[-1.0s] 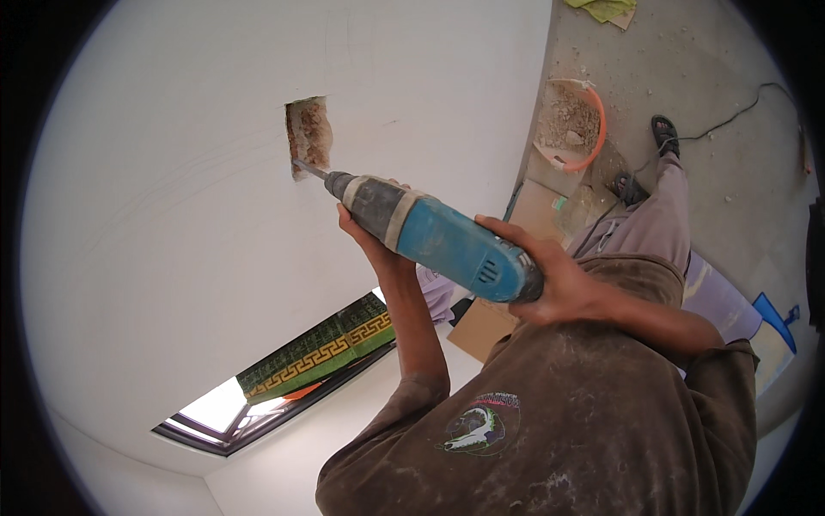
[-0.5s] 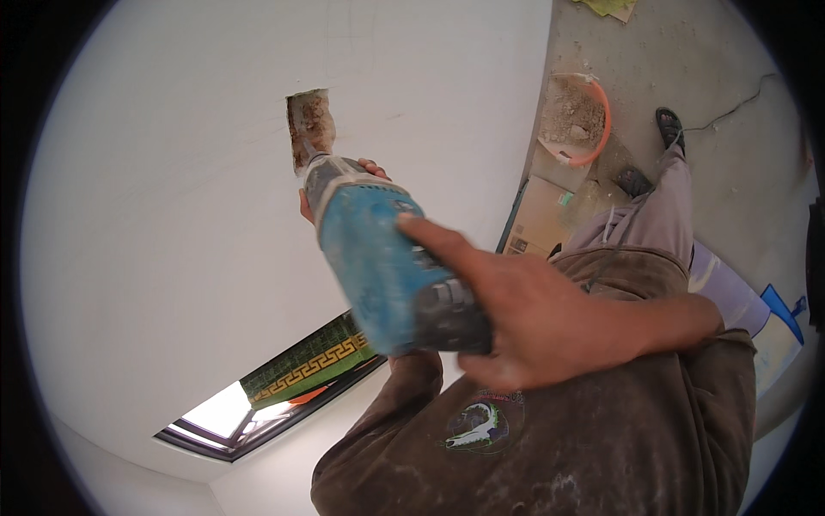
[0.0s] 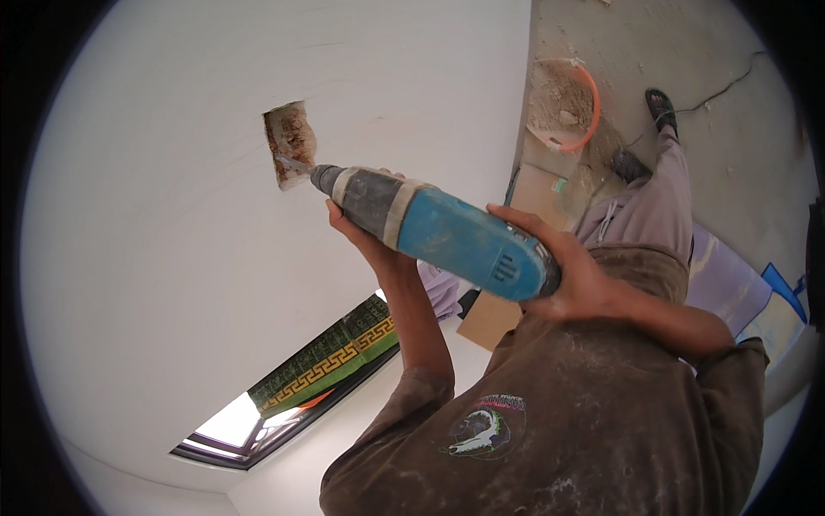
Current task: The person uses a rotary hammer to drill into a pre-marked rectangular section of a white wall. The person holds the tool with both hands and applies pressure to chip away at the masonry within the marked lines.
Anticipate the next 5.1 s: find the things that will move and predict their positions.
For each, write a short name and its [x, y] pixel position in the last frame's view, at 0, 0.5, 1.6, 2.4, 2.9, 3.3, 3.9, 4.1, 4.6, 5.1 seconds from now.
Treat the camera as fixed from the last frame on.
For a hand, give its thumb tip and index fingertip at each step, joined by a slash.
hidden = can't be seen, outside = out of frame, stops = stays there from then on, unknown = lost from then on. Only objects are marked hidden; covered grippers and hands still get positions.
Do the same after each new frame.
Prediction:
blue and grey rotary hammer: [432, 226] [462, 195] [450, 204] [325, 36] [211, 22] [282, 12] [388, 2] [363, 5] outside [405, 67]
left hand: [328, 205]/[366, 172] [367, 183]/[397, 161] [343, 182]/[390, 148] [282, 115]/[304, 70] [230, 106]/[240, 61] [265, 103]/[277, 61] [304, 77]/[337, 37] [295, 77]/[327, 39] [304, 74]/[337, 31] [328, 101]/[356, 63]
right hand: [522, 295]/[494, 204] [551, 256]/[525, 188] [574, 317]/[540, 199] outside unknown

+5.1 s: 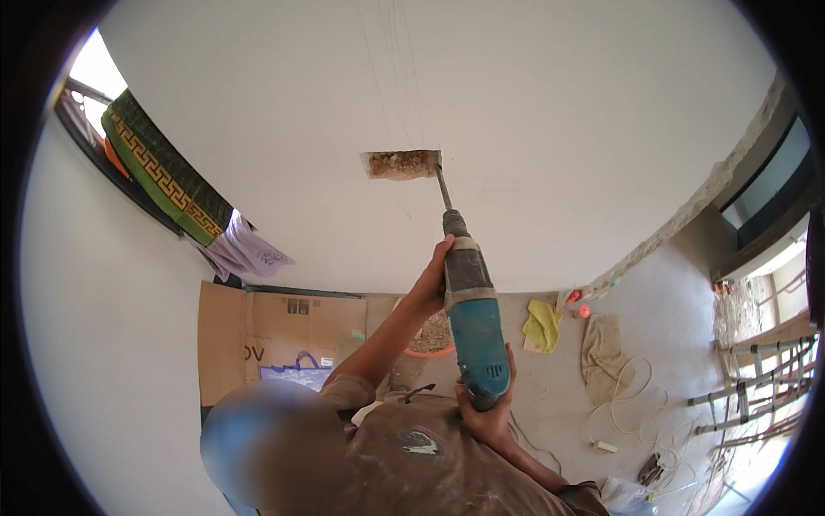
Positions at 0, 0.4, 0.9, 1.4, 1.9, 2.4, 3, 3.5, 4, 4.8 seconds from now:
blue and grey rotary hammer: [472, 302] [474, 320] [467, 306] [511, 234] [505, 214] [464, 328] [424, 323] [466, 323] [411, 307] [470, 381]
left hand: [449, 235]/[473, 251] [460, 247]/[471, 261] [441, 226]/[474, 243] [453, 163]/[497, 173] [444, 155]/[487, 164] [436, 246]/[468, 262] [398, 248]/[429, 262] [445, 249]/[466, 262] [389, 242]/[418, 255] [442, 310]/[464, 315]
right hand: [459, 391]/[506, 348] [451, 392]/[461, 384] [448, 407]/[499, 359] [505, 341]/[553, 283] [505, 327]/[551, 274] [447, 413]/[489, 372] [413, 406]/[452, 367] [446, 401]/[484, 368] [412, 389]/[446, 350] [523, 425]/[504, 390]

